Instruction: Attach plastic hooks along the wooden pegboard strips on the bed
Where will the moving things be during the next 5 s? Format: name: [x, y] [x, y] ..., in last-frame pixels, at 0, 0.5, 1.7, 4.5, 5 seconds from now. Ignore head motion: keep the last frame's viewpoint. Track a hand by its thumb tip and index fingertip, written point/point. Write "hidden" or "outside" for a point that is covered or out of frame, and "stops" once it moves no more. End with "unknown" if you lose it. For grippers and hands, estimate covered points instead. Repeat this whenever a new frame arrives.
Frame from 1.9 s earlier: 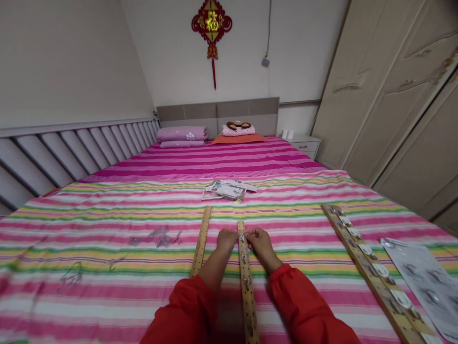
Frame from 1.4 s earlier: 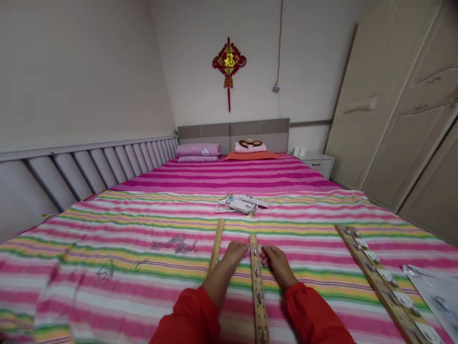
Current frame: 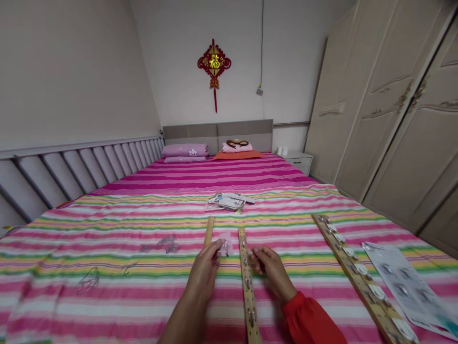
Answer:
wooden pegboard strip with a row of clear hooks: [247, 275] [247, 275] [247, 275] [344, 273] [350, 278]
clear plastic adhesive hook: [225, 247] [243, 266] [234, 288] hidden hidden
left hand: [221, 241]/[220, 242] [237, 263]/[239, 263] [222, 282]/[223, 281] unknown
right hand: [255, 247]/[255, 256] [254, 270]/[251, 282] [244, 286]/[248, 298] outside outside

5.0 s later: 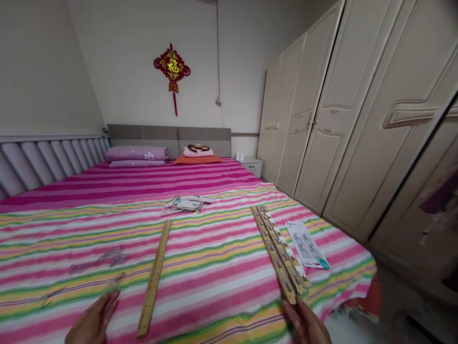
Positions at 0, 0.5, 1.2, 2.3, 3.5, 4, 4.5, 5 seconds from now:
wooden pegboard strip: [157, 268] [157, 268] [156, 273] [191, 275] stops
clear plastic adhesive hook: hidden [112, 289] [111, 290] [137, 285] outside [204, 320] [197, 335] [197, 338]

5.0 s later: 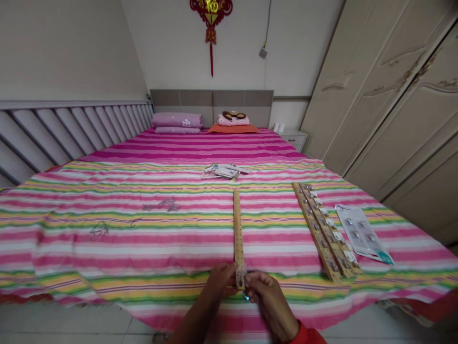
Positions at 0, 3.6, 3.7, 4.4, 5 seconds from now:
clear plastic adhesive hook: [240, 277] [245, 263] stops
clear plastic adhesive hook: hidden [163, 219] [183, 227] [248, 239] [243, 238]
left hand: [242, 261]/[240, 272] [158, 221]/[159, 219] [179, 229]/[180, 226] [246, 238]/[245, 237] [242, 238]/[236, 238]

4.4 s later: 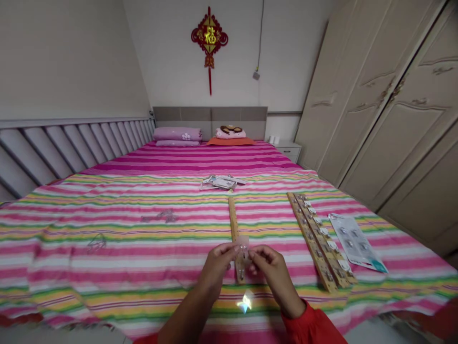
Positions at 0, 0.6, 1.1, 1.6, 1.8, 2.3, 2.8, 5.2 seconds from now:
left hand: [241, 247]/[240, 246] [238, 248]/[233, 248] [238, 250]/[233, 251] [237, 249]/[232, 252] [237, 250]/[232, 253] [237, 251]/[231, 254] [242, 252]/[233, 254] [171, 219]/[169, 225]

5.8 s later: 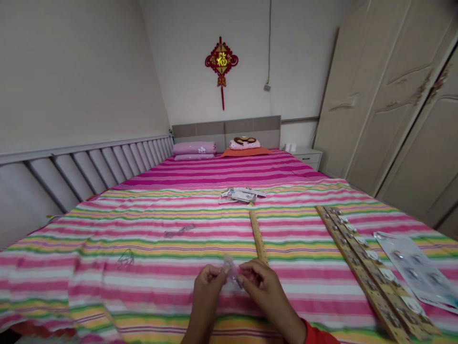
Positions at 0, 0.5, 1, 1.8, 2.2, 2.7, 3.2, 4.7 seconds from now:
clear plastic adhesive hook: [233, 274] [237, 286] [233, 292] [228, 307] [240, 283] [264, 274] [268, 271] [273, 271]
clear plastic adhesive hook: [230, 269] [233, 285] [220, 289] [220, 308] [211, 304] [204, 256] stops
left hand: [229, 267]/[219, 279] [232, 278]/[226, 269] [225, 291]/[229, 290] [213, 317]/[224, 320] [208, 296]/[208, 300] [203, 249]/[200, 247] [201, 244]/[199, 240] [273, 275]/[265, 279]
right hand: [240, 275]/[239, 272] [242, 283]/[241, 288] [234, 294]/[230, 296] [230, 304]/[230, 306] [245, 271]/[246, 277] [271, 264]/[272, 265] [276, 262]/[276, 263] [288, 275]/[286, 278]

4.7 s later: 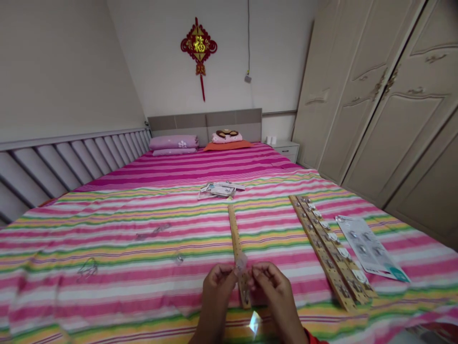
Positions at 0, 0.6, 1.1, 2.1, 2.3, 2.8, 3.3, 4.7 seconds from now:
clear plastic adhesive hook: [241, 266] [245, 264] [241, 250] [238, 246] [237, 247] [238, 248] [237, 251] [236, 254]
left hand: [241, 270]/[235, 273] [244, 268]/[240, 271] [238, 246]/[236, 246] [235, 247]/[233, 247] [234, 246]/[233, 247] [235, 247]/[232, 247] [235, 248]/[231, 248] [179, 258]/[183, 260]
right hand: [253, 268]/[253, 271] [251, 266]/[251, 271] [245, 248]/[247, 254] [242, 246]/[246, 252] [242, 246]/[246, 252] [242, 246]/[247, 252] [239, 245]/[247, 250] [247, 245]/[250, 252]

